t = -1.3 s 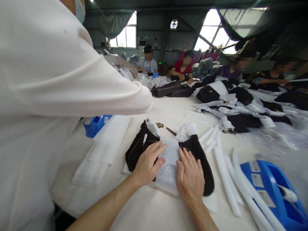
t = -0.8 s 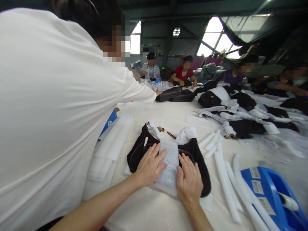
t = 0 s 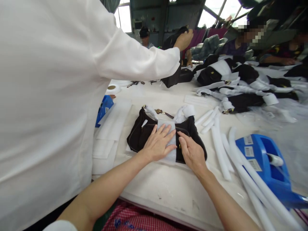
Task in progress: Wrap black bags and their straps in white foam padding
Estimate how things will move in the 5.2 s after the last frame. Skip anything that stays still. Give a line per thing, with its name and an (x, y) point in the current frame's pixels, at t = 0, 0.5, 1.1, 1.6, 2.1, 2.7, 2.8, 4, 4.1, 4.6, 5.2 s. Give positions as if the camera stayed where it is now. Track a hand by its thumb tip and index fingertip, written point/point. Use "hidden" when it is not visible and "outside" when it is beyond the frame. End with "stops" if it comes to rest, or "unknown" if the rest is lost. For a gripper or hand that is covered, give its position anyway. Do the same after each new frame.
black handbag wrapped in white foam: (167, 138) (168, 138) (167, 138) (165, 140) (165, 137) (165, 137) (165, 137) (170, 117) (173, 116) (207, 122) (171, 139)
left hand: (178, 146)/(177, 131) (172, 143)/(173, 130) (152, 140)/(157, 133) (158, 163)/(162, 148) (143, 145)/(153, 138) (139, 173)/(141, 174) (141, 174)/(143, 171) (163, 137)/(164, 123) (166, 139)/(167, 124) (218, 151)/(261, 118) (178, 148)/(191, 148)
right hand: (180, 139)/(177, 132) (180, 146)/(179, 134) (179, 145)/(178, 134) (178, 144)/(178, 133) (170, 164)/(163, 155) (167, 154)/(159, 143) (166, 153)/(159, 141) (188, 126)/(181, 112) (195, 127)/(186, 111) (210, 152)/(215, 130) (163, 153)/(167, 149)

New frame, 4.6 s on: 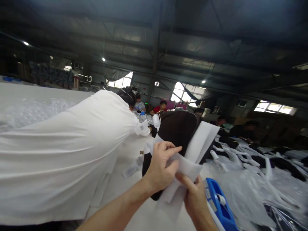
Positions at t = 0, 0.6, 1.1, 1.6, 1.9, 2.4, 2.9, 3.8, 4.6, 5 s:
black handbag wrapped in white foam: (174, 154) (157, 175) (157, 175) (157, 177) (157, 178) (157, 177) (157, 179) stops
left hand: (177, 163)/(185, 151) (162, 183)/(170, 184) (157, 185)/(161, 188) (146, 194)/(150, 194) (146, 194)/(147, 193) (144, 184)/(144, 188) (147, 190)/(146, 191) (144, 182)/(145, 182) (146, 187)/(144, 188) (147, 184)/(146, 188)
right hand: (177, 172)/(180, 163) (150, 189)/(153, 186) (182, 189)/(179, 186) (176, 190)/(174, 188) (171, 188)/(169, 183) (170, 189)/(168, 187) (170, 194)/(166, 191) (169, 196)/(168, 195) (168, 200)/(167, 200) (170, 207)/(166, 200)

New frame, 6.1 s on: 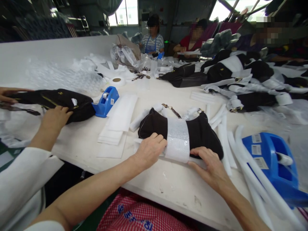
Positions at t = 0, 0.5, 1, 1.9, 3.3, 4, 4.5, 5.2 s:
left hand: (160, 145)/(162, 148) (161, 145)/(161, 149) (162, 149)/(164, 146) (160, 155)/(163, 145) (179, 161)/(178, 135) (177, 162)/(176, 139) stops
right hand: (191, 160)/(190, 155) (191, 157)/(190, 155) (191, 158)/(189, 155) (196, 166)/(191, 155) (195, 172)/(192, 160) (196, 170)/(194, 159) (190, 138)/(191, 143) (185, 139)/(186, 143)

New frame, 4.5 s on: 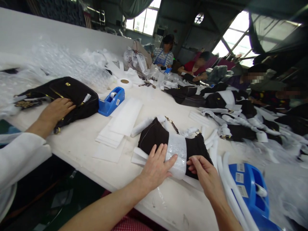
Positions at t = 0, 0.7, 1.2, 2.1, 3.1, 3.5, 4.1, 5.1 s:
left hand: (171, 177)/(176, 155) (171, 176)/(177, 155) (172, 176)/(177, 155) (169, 151)/(171, 145) (147, 141)/(148, 134) (149, 149)/(155, 145) (149, 156)/(151, 155) (150, 153)/(153, 153)
right hand: (191, 157)/(188, 161) (187, 156)/(185, 160) (183, 158)/(186, 160) (200, 170)/(198, 158) (158, 161)/(154, 158) (158, 159)/(154, 157) (156, 152)/(155, 148) (156, 156)/(153, 156)

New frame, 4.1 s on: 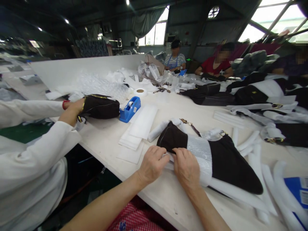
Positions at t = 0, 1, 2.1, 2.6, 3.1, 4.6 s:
left hand: (165, 156)/(168, 156) (167, 154)/(170, 154) (167, 150)/(169, 156) (166, 150)/(168, 155) (168, 149)/(169, 154) (178, 151)/(180, 155)
right hand: (174, 153)/(172, 150) (173, 156)/(171, 158) (249, 187)/(233, 172) (231, 191)/(228, 180) (228, 191)/(231, 193) (231, 184)/(232, 188)

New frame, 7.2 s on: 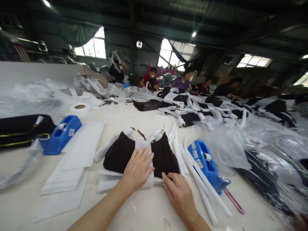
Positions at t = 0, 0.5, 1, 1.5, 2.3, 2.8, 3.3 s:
black handbag wrapped in white foam: (143, 158) (143, 157) (143, 159) (143, 159) (135, 145) (128, 114) (142, 144)
left hand: (155, 167)/(154, 153) (149, 164)/(151, 153) (134, 158)/(131, 144) (144, 186)/(148, 161) (133, 158)/(133, 151) (113, 108)/(112, 108) (128, 144)/(132, 142)
right hand: (166, 180)/(162, 174) (150, 162)/(150, 147) (150, 162)/(153, 147) (172, 176)/(166, 180) (153, 161)/(152, 149) unknown

